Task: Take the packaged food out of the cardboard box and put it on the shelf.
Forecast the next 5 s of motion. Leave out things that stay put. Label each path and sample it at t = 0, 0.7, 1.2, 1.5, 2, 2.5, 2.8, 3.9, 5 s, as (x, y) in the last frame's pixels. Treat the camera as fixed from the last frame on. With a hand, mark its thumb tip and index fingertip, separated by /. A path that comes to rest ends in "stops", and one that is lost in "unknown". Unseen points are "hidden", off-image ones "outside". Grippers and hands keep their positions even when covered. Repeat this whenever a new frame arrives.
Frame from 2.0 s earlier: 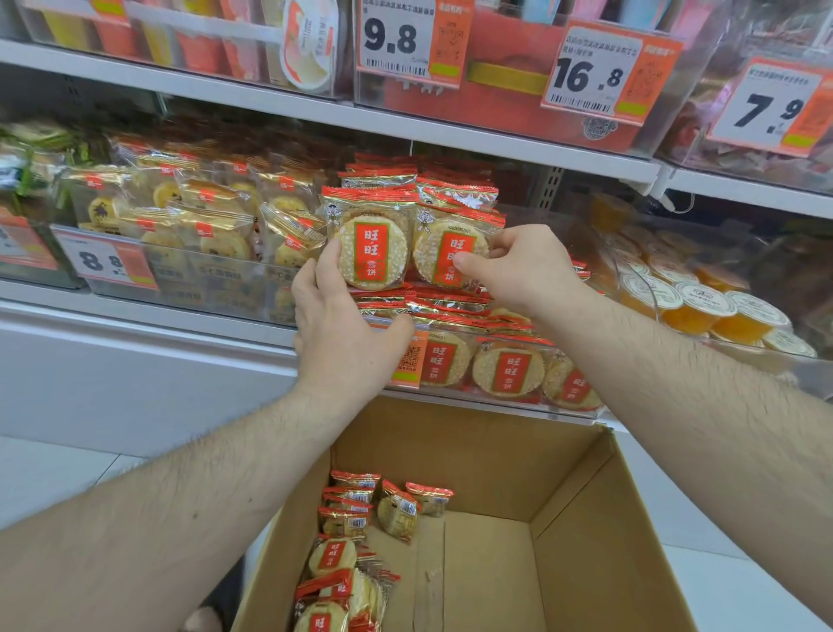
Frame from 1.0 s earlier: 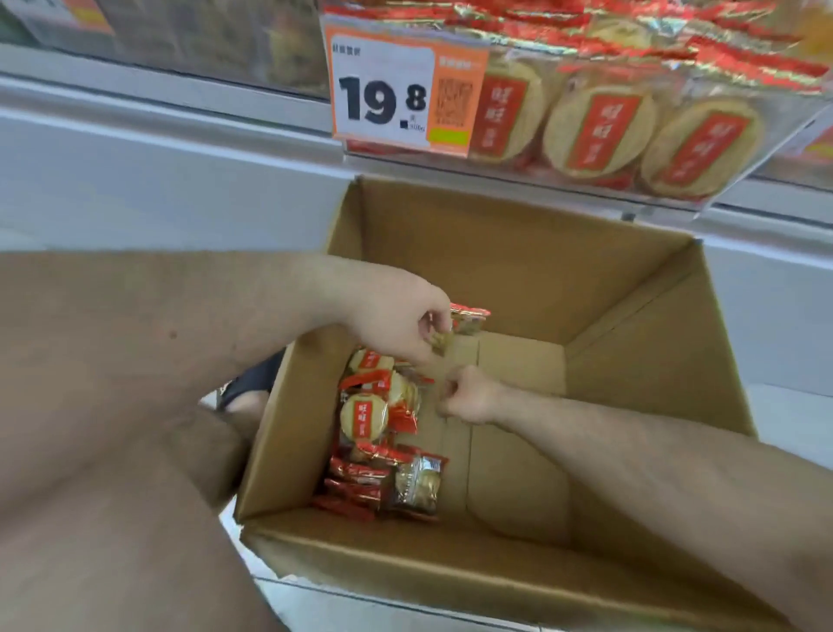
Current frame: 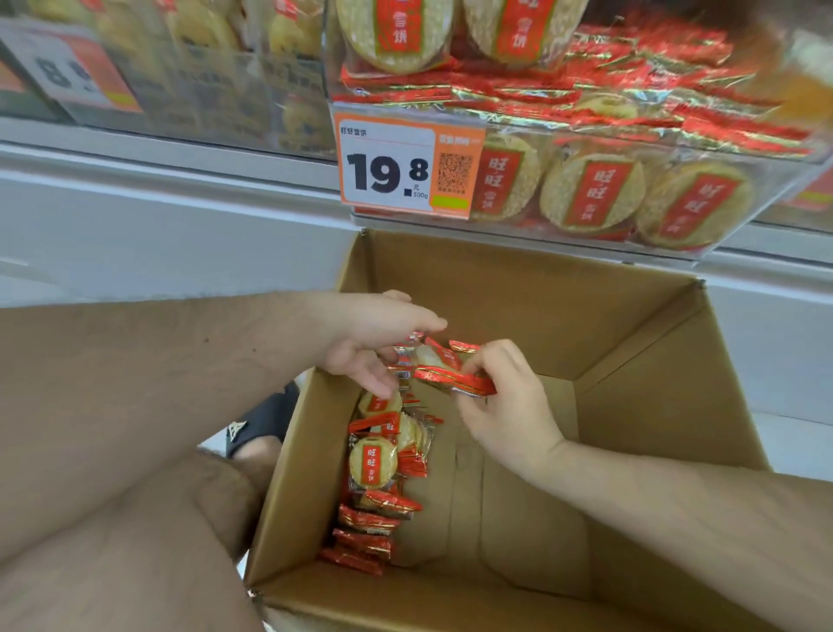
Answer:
red-trimmed rice cracker packet: (445, 369) (412, 361) (412, 356) (414, 353) (414, 343) hidden hidden hidden hidden
red-trimmed rice cracker packet: (466, 349) (473, 349) (475, 343) (469, 340) (536, 346) hidden hidden outside outside
left hand: (448, 329)/(421, 306) (406, 364)/(444, 325) (399, 361)/(445, 317) (403, 359)/(444, 314) (414, 327)/(448, 307) (481, 316)/(515, 257) (530, 268)/(536, 187) (576, 3)/outside (589, 11)/outside
right hand: (462, 387)/(465, 376) (481, 356)/(481, 358) (509, 373)/(501, 363) (482, 358)/(488, 350) (536, 394)/(548, 386) (566, 355)/(587, 356) (590, 304)/(617, 289) outside outside

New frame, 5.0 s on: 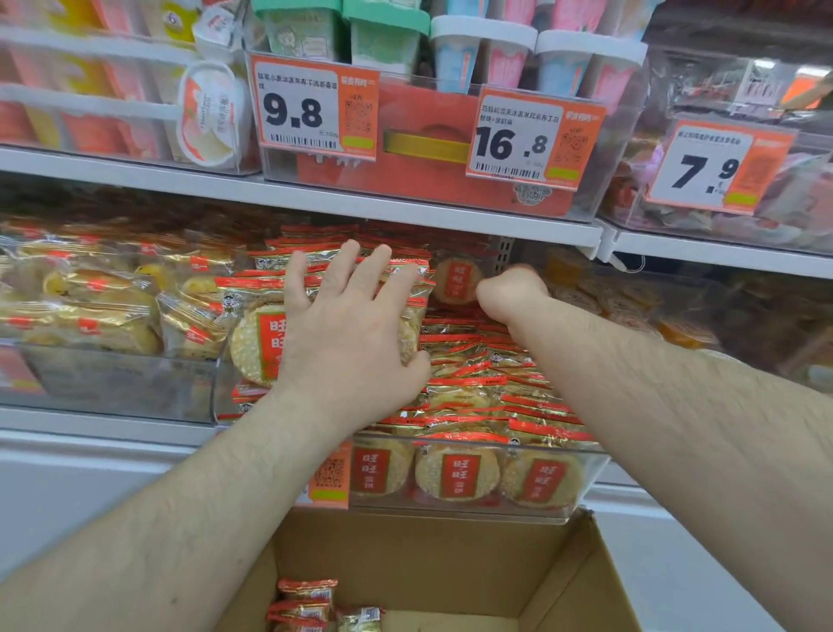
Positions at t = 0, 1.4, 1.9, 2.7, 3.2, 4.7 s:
red-trimmed rice cracker packet: (457, 280) hidden hidden hidden hidden (459, 319)
red-trimmed rice cracker packet: outside outside outside outside outside (446, 588)
left hand: (424, 353)/(403, 272) outside/(346, 612) outside/(313, 593) unknown
right hand: (484, 288)/(493, 289) outside outside outside outside (471, 522)/(514, 569)

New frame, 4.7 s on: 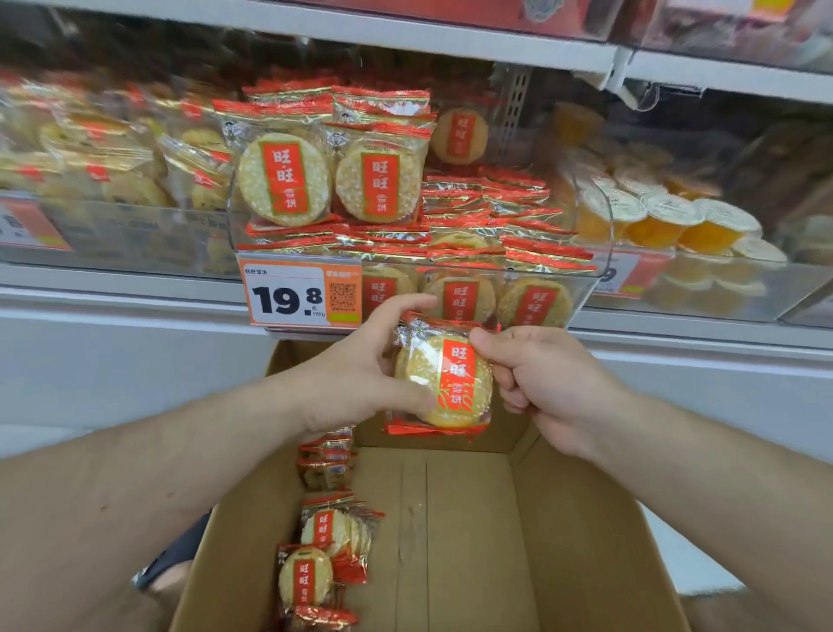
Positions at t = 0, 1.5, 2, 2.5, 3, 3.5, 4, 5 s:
red-trimmed rice cracker packet: (446, 375) (475, 130) (457, 144) stops
red-trimmed rice cracker packet: (305, 580) (305, 580) (305, 580) (305, 580) (305, 580) (305, 579) (322, 501) (335, 438)
left hand: (438, 417)/(448, 303) (410, 254)/(392, 259) (411, 261)/(391, 264) (408, 257)/(396, 247) (391, 423)/(382, 419) (350, 448)/(362, 435) (340, 466)/(351, 396) (333, 422)/(364, 398)
right hand: (468, 334)/(503, 360) (472, 127)/(496, 119) (467, 143)/(478, 145) (462, 150)/(481, 158) (401, 366)/(390, 368) (302, 547)/(325, 532) (339, 495)/(345, 477) (436, 477)/(433, 448)

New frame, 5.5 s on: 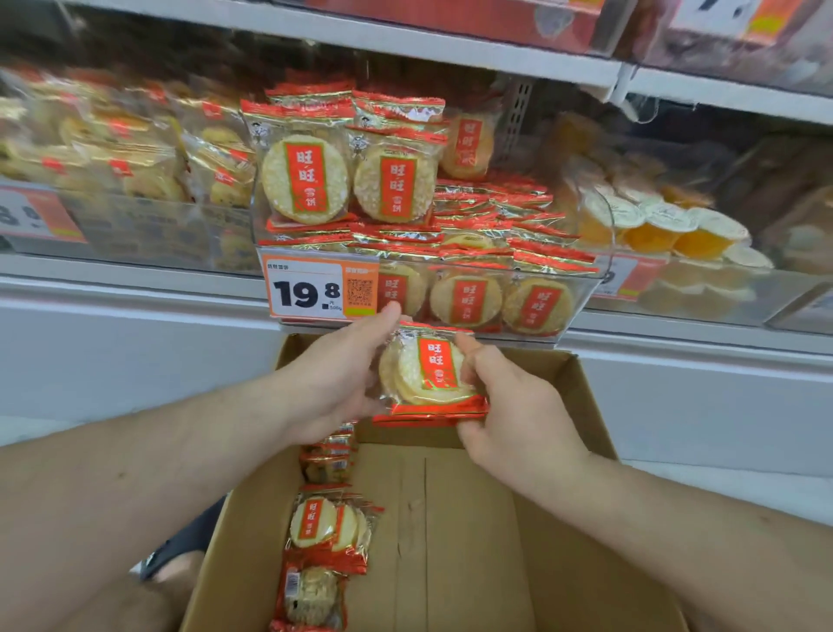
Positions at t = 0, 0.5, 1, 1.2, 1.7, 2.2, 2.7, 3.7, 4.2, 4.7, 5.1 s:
red-trimmed rice cracker packet: (429, 373) (454, 332) (533, 168) (498, 154) (466, 158) stops
red-trimmed rice cracker packet: (312, 520) (312, 520) (312, 520) (312, 520) (312, 520) (312, 520) (312, 520) (322, 502) (335, 416) stops
red-trimmed rice cracker packet: hidden hidden hidden hidden hidden hidden hidden hidden (333, 514) (335, 522) (396, 507)
left hand: (408, 319)/(425, 333) (462, 329)/(442, 218) (417, 278)/(415, 250) (416, 279)/(413, 258) (414, 282)/(416, 258) (413, 288)/(416, 259) (425, 325)/(431, 322) (340, 432)/(353, 411) (333, 420)/(350, 364) (330, 423)/(352, 369) (320, 419)/(364, 372)
right hand: (457, 413)/(453, 364) (457, 339)/(473, 298) (542, 177)/(544, 165) (502, 153)/(517, 138) (467, 148)/(490, 156) (462, 156)/(483, 168) (468, 216)/(469, 222) (343, 497)/(342, 497) (353, 450)/(342, 446) (326, 528)/(362, 499) (391, 509)/(402, 486)

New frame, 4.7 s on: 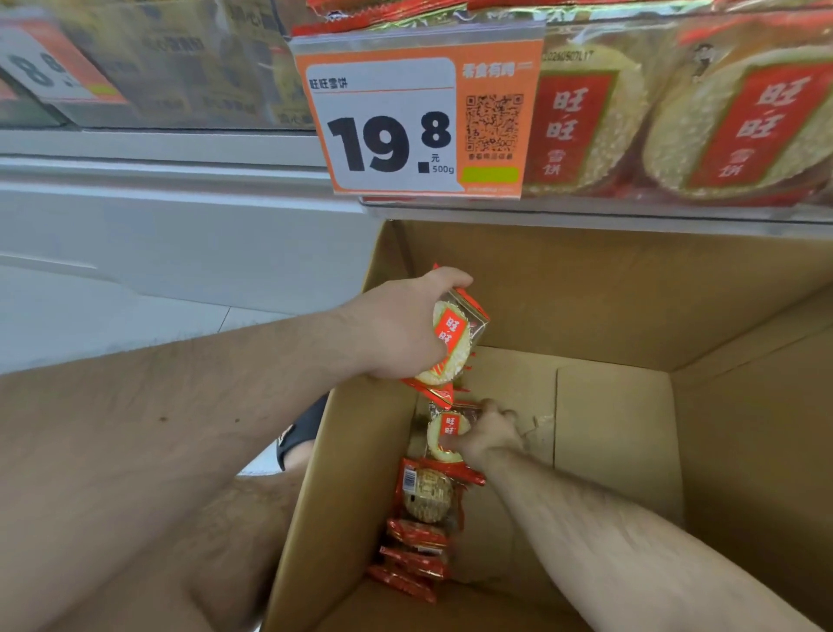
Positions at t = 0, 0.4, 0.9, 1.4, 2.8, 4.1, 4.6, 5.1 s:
red-trimmed rice cracker packet: (445, 341) (453, 349) (558, 335) hidden hidden hidden hidden hidden
red-trimmed rice cracker packet: (450, 434) (524, 439) (670, 395) (728, 284) outside outside stops
red-trimmed rice cracker packet: hidden (479, 447) (479, 447) (479, 447) (479, 447) (479, 447) (479, 447) (492, 429)
left hand: (442, 344)/(471, 269) (428, 340)/(489, 274) (542, 374)/(643, 276) (678, 332)/(779, 27) (627, 126)/(669, 35) (704, 198)/(709, 199) (474, 377)/(492, 356) (471, 370)/(487, 338)
right hand: (441, 437)/(479, 409) (517, 437)/(531, 410) (676, 393)/(661, 340) (685, 258)/(763, 223) outside outside (516, 391)/(514, 391) (486, 443)/(498, 437)

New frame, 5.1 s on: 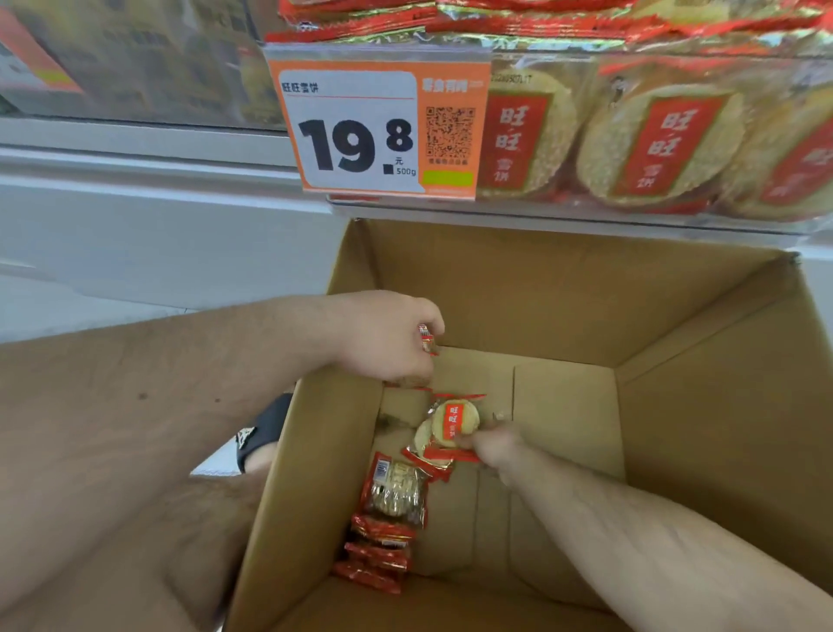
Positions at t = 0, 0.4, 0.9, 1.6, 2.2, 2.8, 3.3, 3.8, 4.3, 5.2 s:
red-trimmed rice cracker packet: (454, 424) (434, 353) (417, 349) (466, 359) hidden hidden hidden hidden hidden hidden
red-trimmed rice cracker packet: (428, 450) (428, 450) (436, 440) (572, 430) (615, 331) (682, 267) hidden outside outside outside
left hand: (433, 361)/(448, 332) (421, 357)/(452, 299) (399, 355)/(437, 305) (435, 340)/(489, 279) (524, 371)/(670, 139) (649, 282)/(614, 63) (641, 81)/outside (545, 170)/(586, 67) (558, 156)/(592, 55) (575, 260)/(601, 240)
right hand: (449, 437)/(460, 432) (440, 369)/(422, 369) (433, 447)/(469, 412) (600, 429)/(599, 406) (637, 299)/(662, 242) (718, 231)/(716, 168) outside outside outside (637, 53)/(723, 74)

